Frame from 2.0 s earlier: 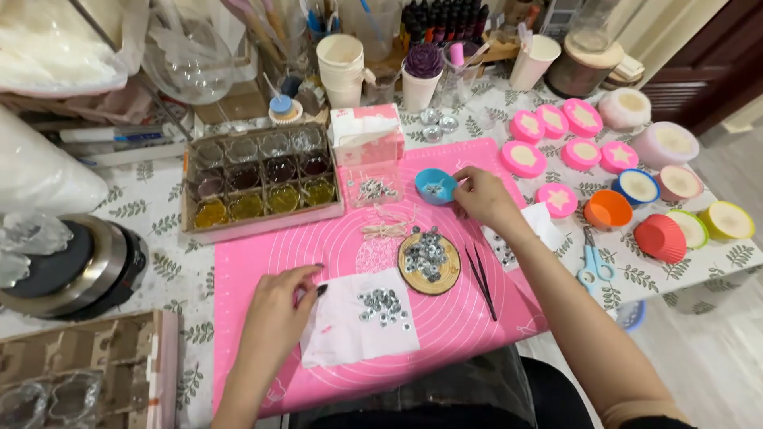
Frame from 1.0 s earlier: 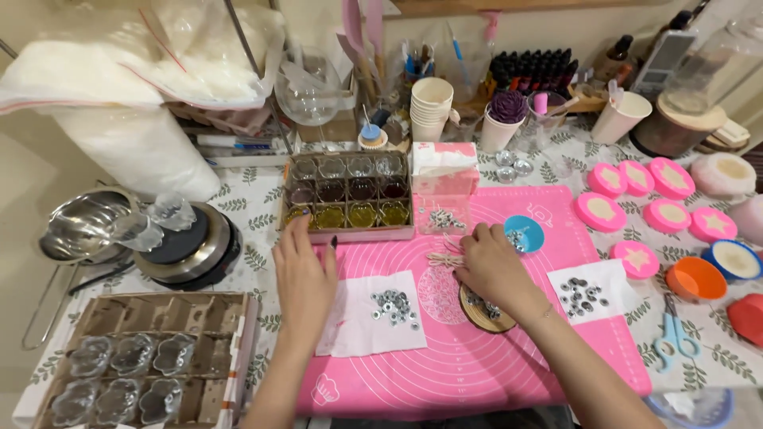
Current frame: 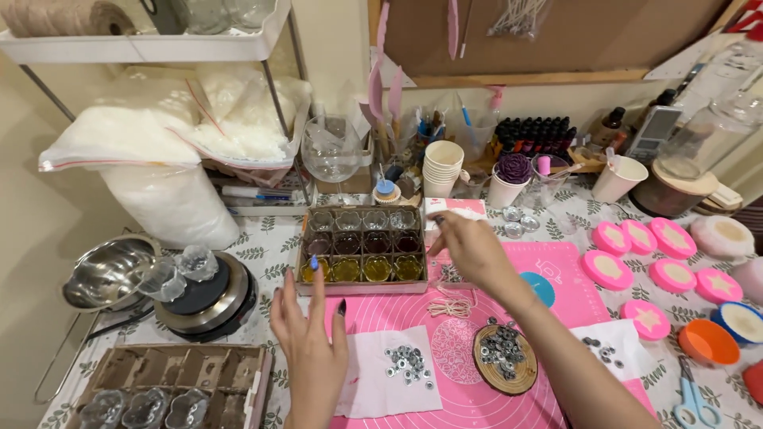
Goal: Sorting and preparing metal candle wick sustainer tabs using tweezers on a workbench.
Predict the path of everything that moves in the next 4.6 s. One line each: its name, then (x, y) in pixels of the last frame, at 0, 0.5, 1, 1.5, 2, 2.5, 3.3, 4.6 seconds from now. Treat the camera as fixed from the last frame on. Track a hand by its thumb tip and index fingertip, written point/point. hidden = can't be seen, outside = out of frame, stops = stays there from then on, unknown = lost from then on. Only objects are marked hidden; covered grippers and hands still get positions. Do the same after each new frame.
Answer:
round wood slice with wick tabs: (505, 359) (505, 359) (505, 359) (505, 359) (505, 359) (505, 359) (505, 359) (506, 388)
left hand: (336, 313)/(323, 270) (328, 303)/(285, 274) (305, 288)/(292, 272) (298, 295)/(296, 273) (315, 300)/(298, 271) (450, 341)/(416, 280) (462, 332)/(427, 274) (437, 349)/(426, 311)
right hand: (440, 225)/(426, 217) (478, 246)/(477, 214) (487, 239)/(482, 231) (486, 237)/(474, 223) (496, 236)/(497, 205) (578, 229)/(586, 199) (555, 210)/(541, 198) outside/(523, 356)

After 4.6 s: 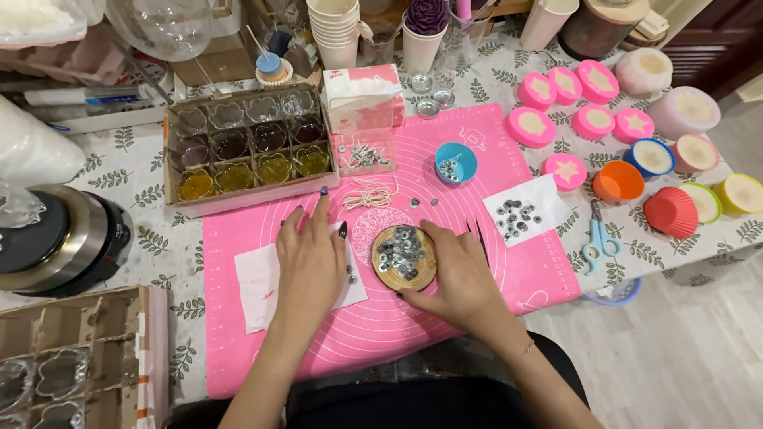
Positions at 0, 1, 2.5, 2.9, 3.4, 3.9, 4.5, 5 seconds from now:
black tweezers: (479, 238) (479, 238) (479, 238) (479, 238) (480, 257) (441, 252) (426, 252) (458, 209)
small metal wick tab: (434, 201) (434, 201) (415, 261) (408, 266) (385, 223) (380, 229) hidden hidden
left hand: (339, 233)/(321, 196) (289, 251)/(264, 215) (404, 288)/(409, 256) (397, 285)/(399, 258) (374, 241)/(388, 227) (368, 243)/(387, 230) (391, 265)/(406, 263) (325, 115)/(308, 85)
right hand: (406, 295)/(425, 225) (468, 218)/(470, 203) (432, 260)/(430, 270) (426, 267)/(418, 273) (473, 264)/(496, 245) (445, 275)/(431, 252) (414, 272)/(412, 252) (445, 225)/(448, 222)

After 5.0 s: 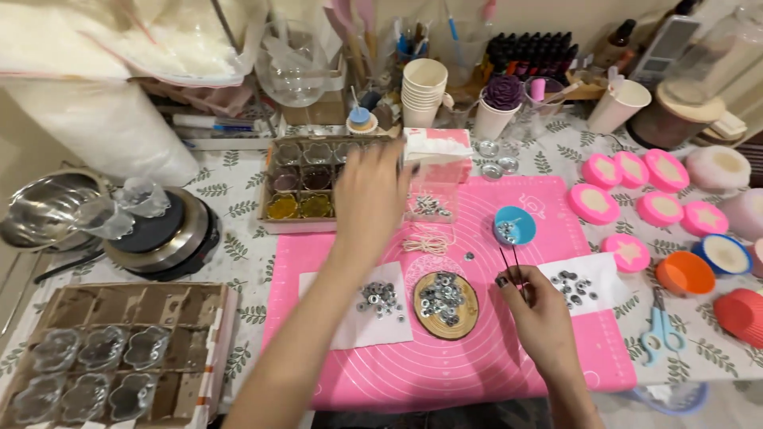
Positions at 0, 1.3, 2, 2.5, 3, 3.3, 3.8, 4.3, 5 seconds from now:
black tweezers: (515, 269) (493, 152) (518, 128) (495, 142) (498, 152) (484, 145) (471, 158) (504, 157) (467, 142)
white tissue sheet: (435, 145) (460, 122) (454, 123) (459, 98) (458, 105) (458, 108) (465, 89) (464, 99) (452, 72)
left hand: (412, 172)/(402, 147) (475, 92)/(476, 86) (466, 89)/(485, 77) (465, 57)/(490, 43) (467, 63)/(490, 54) (472, 72)/(498, 57) (470, 38)/(490, 23) (471, 50)/(489, 35) (445, 34)/(462, 18)
right hand: (502, 282)/(505, 279) (480, 168)/(480, 159) (496, 143)/(494, 133) (480, 154)/(482, 142) (487, 156)/(484, 153) (464, 157)/(465, 133) (453, 171)/(451, 156) (484, 152)/(486, 158) (442, 165)/(446, 148)

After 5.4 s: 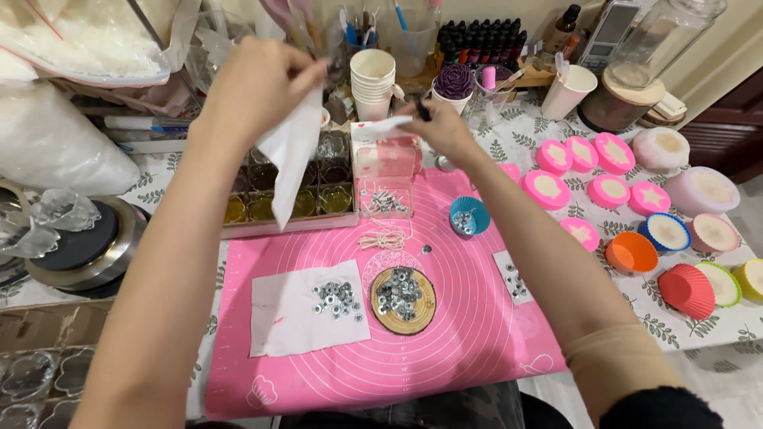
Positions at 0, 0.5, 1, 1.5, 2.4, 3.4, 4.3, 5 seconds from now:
black tweezers: (422, 111) (466, 114) (469, 277) (449, 323) (432, 349) (540, 319) (518, 302) (460, 293)
white tissue sheet: (292, 149) (296, 171) (302, 318) (388, 355) (383, 377) (504, 344) (477, 338) (419, 320)
pink tissue pack: (386, 150) (381, 168) stops
left hand: (323, 71)/(316, 73) (334, 139)/(307, 152) (266, 274)/(306, 278) (377, 346)/(392, 329) (388, 356)/(407, 358) (498, 333)/(499, 310) (471, 326)/(474, 293) (434, 312)/(436, 294)
right hand: (406, 129)/(399, 121) (446, 135)/(440, 139) (460, 290)/(456, 285) (452, 331)/(450, 304) (408, 361)/(416, 322) (525, 328)/(516, 325) (507, 302)/(499, 299) (455, 304)/(444, 315)

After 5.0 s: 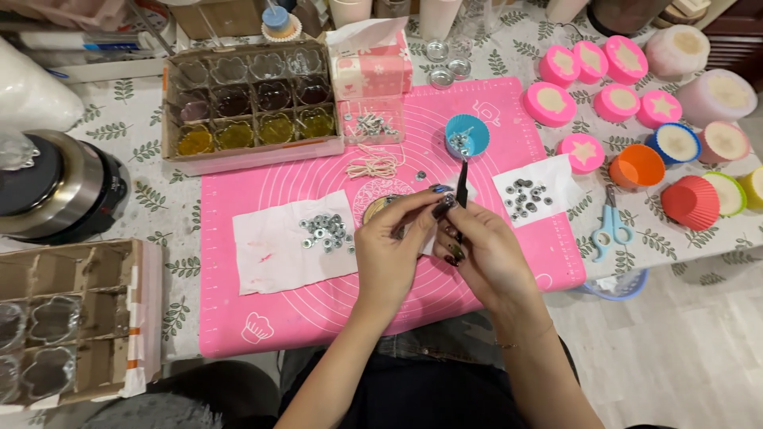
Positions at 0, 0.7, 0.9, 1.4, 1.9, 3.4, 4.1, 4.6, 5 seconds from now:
black tweezers: (461, 193) (421, 222) (416, 213) (415, 212) (404, 218) (484, 234) (466, 234) (471, 233) (459, 269)
white tissue sheet: (447, 214) (447, 214) (447, 214) (447, 214) (447, 214) (441, 190) (444, 209) (491, 197) (471, 205)
small metal wick tab: (446, 200) (390, 208) (382, 207) (371, 202) (379, 206) (469, 203) (452, 211) (462, 198) hidden
left hand: (434, 211)/(437, 193) (380, 215)/(394, 202) (369, 216)/(382, 201) (359, 211)/(371, 194) (369, 213)/(379, 197) (394, 165)/(386, 155) (398, 185)/(393, 178) (445, 206)/(451, 187) (441, 216)/(451, 210)
right hand: (456, 205)/(444, 216) (421, 216)/(397, 223) (428, 226)/(409, 222) (417, 231)/(413, 202) (416, 229)/(412, 212) (489, 235)/(479, 224) (473, 243)/(464, 228) (472, 233)/(462, 219) (462, 239)/(454, 224)

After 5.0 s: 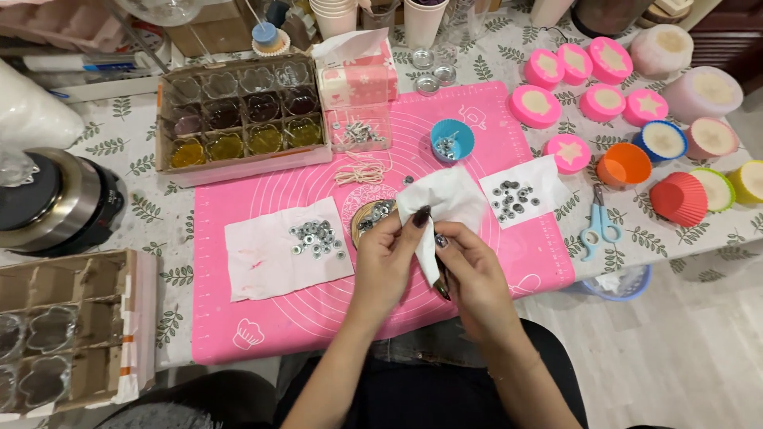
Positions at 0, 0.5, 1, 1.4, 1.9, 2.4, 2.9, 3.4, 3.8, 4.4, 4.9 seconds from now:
black tweezers: (441, 272) (433, 272) (432, 238) (469, 217) (487, 208) (484, 254) (538, 245) (544, 248) (569, 267) (578, 257) (558, 256)
white tissue sheet: (441, 209) (436, 204) (422, 198) (392, 165) (372, 228) (464, 269) (488, 251) (505, 286) (514, 284) (504, 299) (516, 286)
left hand: (420, 220)/(431, 213) (411, 221)/(427, 214) (383, 212)/(398, 208) (351, 177)/(368, 170) (340, 197)/(357, 191) (459, 265)/(458, 237) (451, 265)/(436, 219) (435, 301)/(470, 297) (475, 287)/(483, 251) (473, 300)/(476, 288) (468, 290)/(486, 295)
right hand: (443, 242)/(435, 227) (433, 243)/(422, 231) (439, 237)/(428, 226) (479, 214)/(469, 203) (487, 211)/(467, 202) (468, 276)/(455, 255) (504, 263)/(500, 252) (516, 262)/(514, 262) (538, 275)/(523, 267) (558, 250)/(561, 237) (549, 256)/(554, 245)

